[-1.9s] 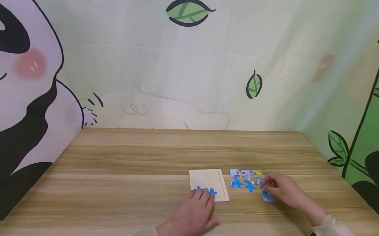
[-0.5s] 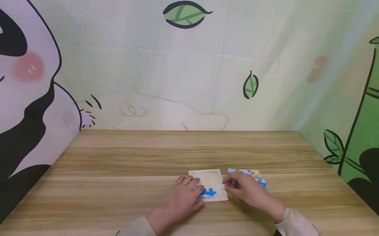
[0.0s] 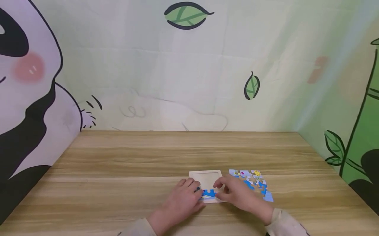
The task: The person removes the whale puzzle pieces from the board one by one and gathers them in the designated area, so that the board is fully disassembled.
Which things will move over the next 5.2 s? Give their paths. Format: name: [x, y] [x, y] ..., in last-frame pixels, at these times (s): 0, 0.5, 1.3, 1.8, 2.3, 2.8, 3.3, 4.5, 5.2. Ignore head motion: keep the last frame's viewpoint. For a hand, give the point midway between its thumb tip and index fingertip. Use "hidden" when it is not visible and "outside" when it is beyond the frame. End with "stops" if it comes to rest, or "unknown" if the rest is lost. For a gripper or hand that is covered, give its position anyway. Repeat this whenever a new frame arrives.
blue whale puzzle edge piece: [208, 194] [208, 194] [208, 193] [209, 193] [212, 192] [221, 185] [231, 183] [249, 194] [251, 195]
right hand: [211, 186] [209, 187] [207, 185] [208, 185] [210, 183] [218, 177] [227, 175] [244, 183] [246, 186]

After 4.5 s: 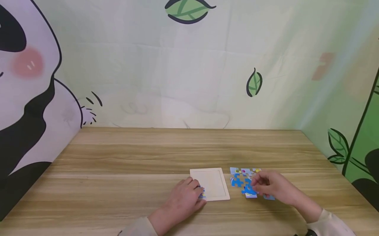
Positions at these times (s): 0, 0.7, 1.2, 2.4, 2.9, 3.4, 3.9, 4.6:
right hand: [245, 182] [247, 184] [247, 185] [234, 180] [224, 179] [212, 180] [202, 181] [198, 184]

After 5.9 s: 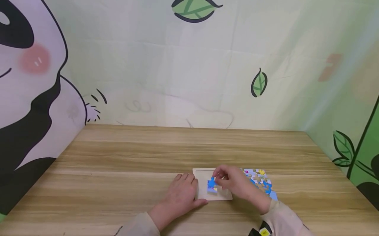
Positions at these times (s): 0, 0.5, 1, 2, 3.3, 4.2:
blue whale puzzle corner piece: [212, 186] [220, 183] [227, 183] [240, 187] [241, 193] [241, 195]
right hand: [210, 174] [217, 172] [223, 171] [235, 176] [235, 182] [235, 184]

